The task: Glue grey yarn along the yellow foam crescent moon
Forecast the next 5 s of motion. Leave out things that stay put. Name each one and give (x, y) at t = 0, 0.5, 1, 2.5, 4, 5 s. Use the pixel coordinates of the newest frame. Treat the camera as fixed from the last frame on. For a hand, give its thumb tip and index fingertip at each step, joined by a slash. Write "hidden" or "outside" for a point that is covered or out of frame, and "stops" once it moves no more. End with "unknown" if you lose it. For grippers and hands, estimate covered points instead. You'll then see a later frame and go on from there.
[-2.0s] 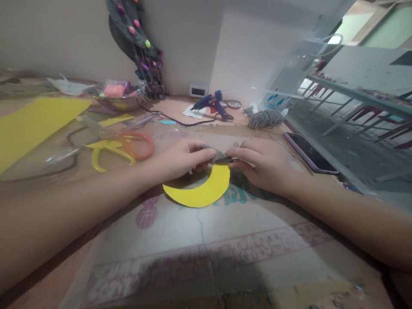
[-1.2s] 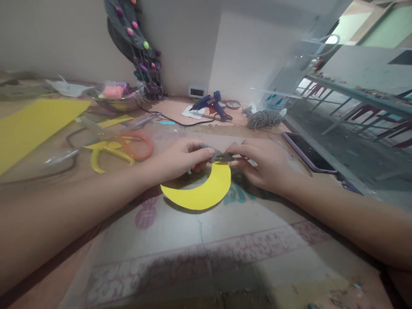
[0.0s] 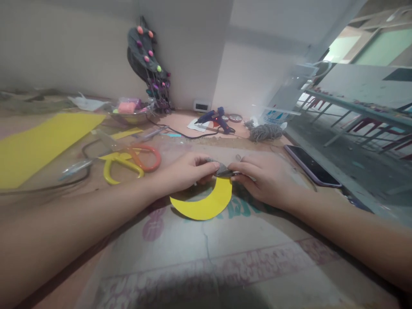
yellow foam crescent moon with grey yarn: (214, 203) (215, 204) (223, 194) (216, 195) (218, 202) (219, 187)
left hand: (221, 167)/(209, 179) (220, 166)/(209, 178) (218, 158)/(209, 172) (217, 159)/(208, 172) (216, 164)/(213, 177) (213, 152)/(206, 164)
right hand: (234, 173)/(229, 169) (234, 173)/(230, 170) (234, 167)/(237, 175) (231, 172)/(231, 168) (239, 147)/(228, 138) (232, 152)/(232, 155)

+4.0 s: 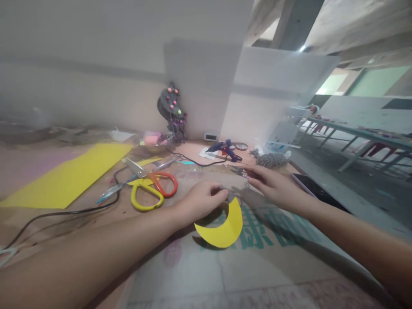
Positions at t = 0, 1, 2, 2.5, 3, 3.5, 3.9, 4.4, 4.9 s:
yellow foam crescent moon with grey yarn: (230, 230) (230, 214) (233, 226) (236, 222) (236, 202) (238, 184) (244, 168) (249, 168) (248, 171)
left hand: (227, 192)/(224, 204) (224, 181)/(218, 192) (230, 190)/(225, 202) (229, 187)/(223, 198) (224, 175)/(221, 182) (228, 180)/(224, 194) (220, 176)/(215, 187) (223, 179)/(217, 190) (224, 179)/(219, 188)
right hand: (247, 177)/(237, 168) (241, 181)/(241, 183) (237, 188)/(238, 194) (243, 180)/(243, 180) (239, 187)/(242, 190) (248, 190)/(248, 194) (252, 180)/(253, 176) (250, 177)/(252, 186) (241, 185)/(243, 190)

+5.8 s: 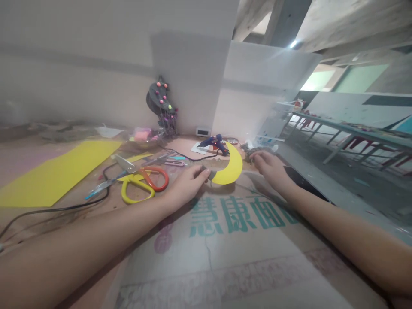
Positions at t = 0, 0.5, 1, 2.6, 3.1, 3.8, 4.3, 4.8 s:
yellow foam crescent moon with grey yarn: (234, 168) (239, 175) (230, 190) (237, 174) (228, 170) (224, 162) (224, 164) (222, 165)
blue hot glue gun: (214, 142) (214, 142) (214, 142) hidden (244, 131) (249, 174) (243, 182) (242, 183)
left hand: (210, 170)/(205, 181) (214, 176)/(206, 187) (218, 181)/(210, 192) (212, 174)/(205, 185) (208, 169)/(201, 181) (205, 166)/(199, 178) (209, 169)/(201, 178) (207, 168)/(199, 179)
right hand: (254, 155)/(252, 159) (260, 148)/(258, 146) (234, 184)/(231, 183) unknown

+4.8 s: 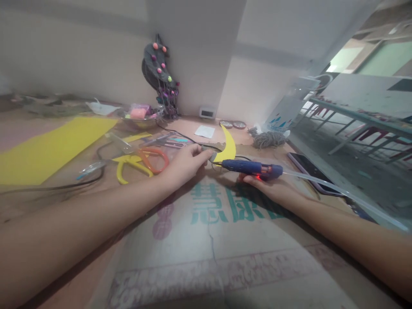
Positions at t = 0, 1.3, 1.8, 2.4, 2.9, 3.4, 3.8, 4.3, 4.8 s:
yellow foam crescent moon with grey yarn: (230, 149) (230, 148) (230, 149) (230, 148) (228, 148) (229, 150) (234, 154) (241, 151) (236, 147)
blue hot glue gun: (254, 169) (254, 168) (255, 166) (255, 164) (256, 164) (255, 163) (269, 148) (234, 114) (229, 119)
right hand: (241, 177)/(241, 179) (240, 174)/(236, 171) (243, 174)/(245, 180) (243, 171)/(247, 180) (244, 170)/(251, 181) (244, 169)/(249, 179) (259, 153)/(254, 166) (231, 118)/(233, 125) unknown

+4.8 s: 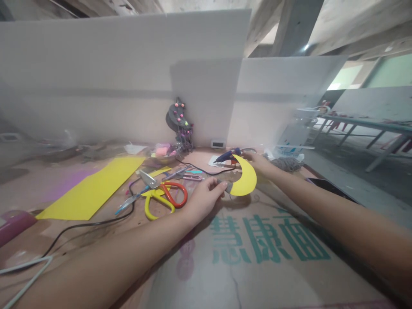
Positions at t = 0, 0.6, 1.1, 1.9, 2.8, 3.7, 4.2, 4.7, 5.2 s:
yellow foam crescent moon with grey yarn: (248, 179) (244, 182) (248, 194) (253, 201) (258, 201) (262, 212) (264, 209) (268, 215) (270, 214)
left hand: (229, 182)/(221, 192) (227, 182)/(220, 190) (234, 189)/(234, 193) (244, 207)/(237, 200) (233, 193)/(233, 179) (231, 192)/(236, 184) (231, 192)/(235, 184) (233, 196)/(236, 185) (235, 196)/(236, 191)

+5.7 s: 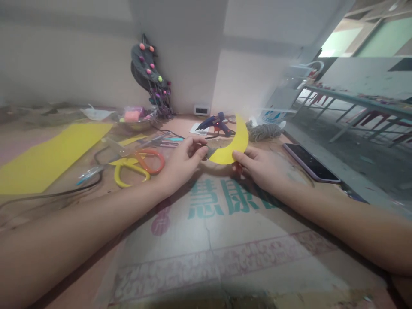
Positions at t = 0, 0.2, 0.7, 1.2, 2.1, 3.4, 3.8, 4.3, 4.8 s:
yellow foam crescent moon with grey yarn: (237, 146) (243, 141) (241, 142) (243, 139) (243, 142) (227, 168) (226, 161) (229, 143) (234, 142)
small thread snips: (154, 140) (154, 140) (154, 140) (154, 140) (154, 140) (154, 139) (189, 121) (228, 172) (228, 164)
left hand: (207, 148)/(206, 143) (211, 148)/(209, 147) (208, 154)/(211, 159) (199, 143)/(204, 150) (209, 151)/(205, 157) (213, 159)/(216, 165) (213, 156)/(213, 167) (207, 149)/(202, 163) (210, 150)/(206, 164)
right hand: (232, 151)/(235, 161) (237, 146)/(239, 158) (234, 148)/(237, 158) (239, 144)/(240, 154) (242, 142)/(241, 151) (169, 144)/(170, 144) (205, 126)/(191, 124) (231, 169)/(223, 175) (233, 164)/(226, 171)

